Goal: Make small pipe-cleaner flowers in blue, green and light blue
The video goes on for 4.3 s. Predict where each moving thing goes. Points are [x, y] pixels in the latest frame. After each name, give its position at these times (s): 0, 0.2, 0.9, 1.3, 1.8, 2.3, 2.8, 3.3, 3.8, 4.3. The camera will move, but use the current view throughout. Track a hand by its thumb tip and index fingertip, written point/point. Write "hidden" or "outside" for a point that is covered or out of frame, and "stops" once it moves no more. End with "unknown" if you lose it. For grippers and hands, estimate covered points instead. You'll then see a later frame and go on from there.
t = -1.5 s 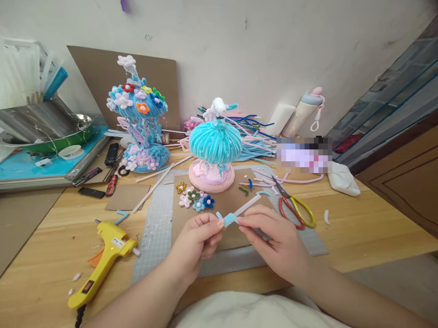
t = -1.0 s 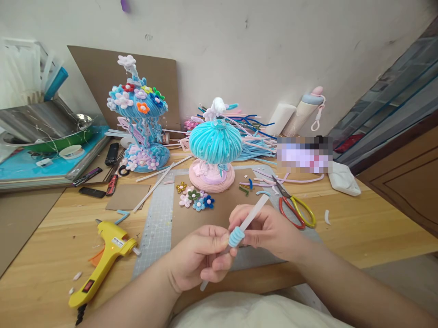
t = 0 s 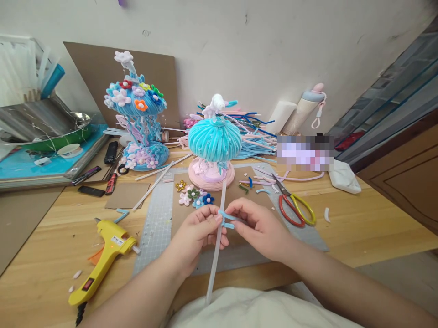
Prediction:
light blue pipe cleaner: [227, 219] [224, 219] [226, 221] [226, 219] [225, 218] [225, 218] [224, 216] [235, 239] [224, 275] [219, 263]
translucent hot glue stick: [218, 242] [217, 244] [220, 246] [220, 246] [220, 246] [221, 245] [227, 233] [240, 241] [230, 279] outside
left hand: [224, 215]/[223, 219] [223, 213]/[224, 217] [227, 217]/[227, 220] [227, 217]/[229, 222] [227, 216]/[228, 221] [227, 216]/[228, 219] [230, 220]/[227, 217] [223, 240]/[240, 233] [243, 288]/[238, 275] [204, 264]/[224, 270]
right hand: [233, 223]/[226, 218] [234, 226]/[223, 220] [232, 228]/[225, 225] [231, 229]/[225, 223] [232, 227]/[227, 226] [231, 227]/[228, 229] [232, 223]/[232, 233] [233, 230]/[242, 233] [242, 282]/[255, 307] [217, 263]/[231, 261]

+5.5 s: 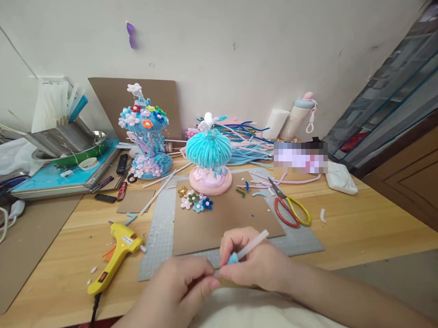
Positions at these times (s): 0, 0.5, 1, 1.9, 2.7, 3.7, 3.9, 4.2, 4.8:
light blue pipe cleaner: [233, 260] [246, 264] [272, 212] [226, 217] [230, 219] [215, 192] [219, 194] [218, 197] [221, 201]
translucent hot glue stick: [233, 260] [253, 251] [163, 206] [159, 204] stops
right hand: [220, 274]/[225, 267] [236, 278]/[240, 272] [262, 217]/[263, 213] [223, 223]/[211, 191] [242, 227]/[215, 191] [234, 197]/[227, 193] [235, 191]/[234, 190] [230, 197]/[229, 199] [234, 203]/[229, 205]

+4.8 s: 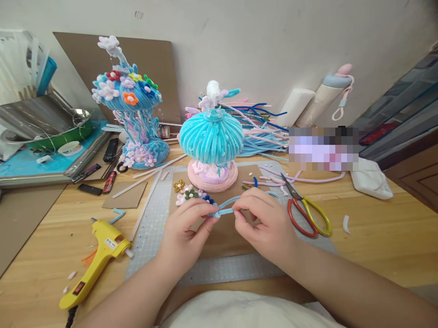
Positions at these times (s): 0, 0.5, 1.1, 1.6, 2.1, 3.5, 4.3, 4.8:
light blue pipe cleaner: [224, 208] [223, 211] [216, 211] [221, 215] [219, 210] [210, 207] [215, 209] [212, 213]
left hand: [214, 218]/[222, 212] [220, 217]/[220, 216] [217, 214]/[213, 207] [219, 217]/[217, 214] [217, 211]/[210, 209] [217, 213]/[211, 208] [218, 213]/[210, 218] [222, 216]/[216, 218]
right hand: [241, 211]/[234, 215] [232, 211]/[226, 207] [225, 213]/[224, 213] [235, 215]/[234, 217] [229, 204]/[232, 203] [219, 218]/[223, 232] [238, 190]/[246, 199] [230, 208]/[224, 210]

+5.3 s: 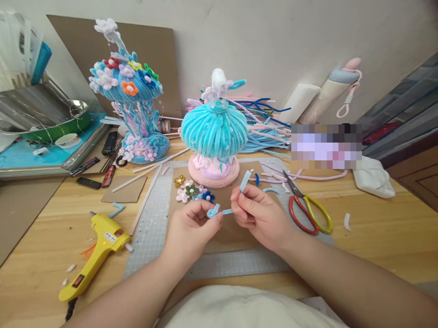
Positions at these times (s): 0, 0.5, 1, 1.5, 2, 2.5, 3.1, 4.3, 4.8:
light blue pipe cleaner: [217, 211] [217, 210] [219, 208] [221, 220] [219, 216] [217, 211] [211, 206] [218, 218] [220, 216]
left hand: [225, 215]/[219, 216] [223, 213]/[219, 215] [218, 208]/[214, 211] [229, 226]/[225, 228] [226, 215]/[222, 219] [223, 211]/[220, 218] [217, 207]/[217, 208] [222, 215]/[218, 225] [227, 218]/[222, 225]
right hand: [237, 195]/[234, 200] [240, 194]/[236, 198] [242, 192]/[239, 196] [232, 222]/[218, 207] [216, 231]/[214, 210] [226, 215]/[221, 214] [226, 225]/[215, 206] [226, 219]/[228, 225] [230, 224]/[233, 229]

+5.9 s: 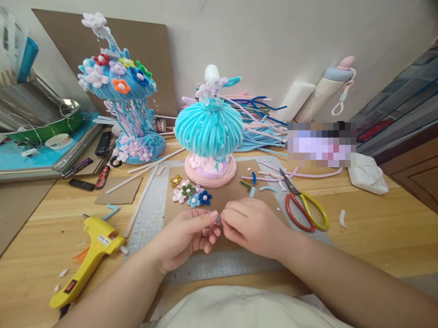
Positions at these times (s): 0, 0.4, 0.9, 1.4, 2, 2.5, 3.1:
light blue pipe cleaner: [219, 219] [217, 217] [217, 219] [215, 219] [217, 218] [225, 225] [221, 224]
left hand: [219, 213]/[220, 230] [224, 220]/[221, 224] [218, 210]/[219, 218] [216, 214]/[216, 225] [224, 219]/[220, 225] [216, 228]/[230, 229] [225, 220]/[220, 233]
right hand: [225, 221]/[229, 229] [227, 220]/[231, 230] [228, 222]/[232, 232] [224, 218]/[221, 218] [226, 221]/[230, 234] [224, 219]/[233, 226] [229, 227]/[231, 238]

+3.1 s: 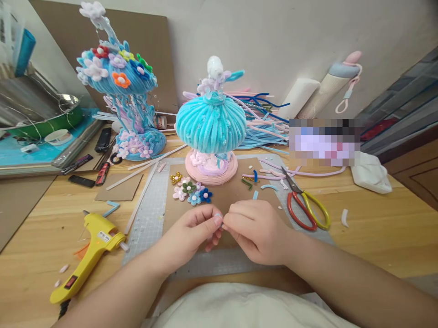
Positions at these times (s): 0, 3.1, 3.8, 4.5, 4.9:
light blue pipe cleaner: [222, 221] [255, 218] [261, 209] [219, 204] [222, 215]
scissors with red and yellow handles: [301, 199] [308, 272] [296, 230] [289, 204] [289, 204]
left hand: [225, 218]/[221, 230] [259, 215]/[251, 225] [259, 205]/[261, 211] [224, 203]/[220, 208] [230, 217]/[225, 212]
right hand: [230, 225]/[232, 236] [272, 247]/[288, 277] unknown

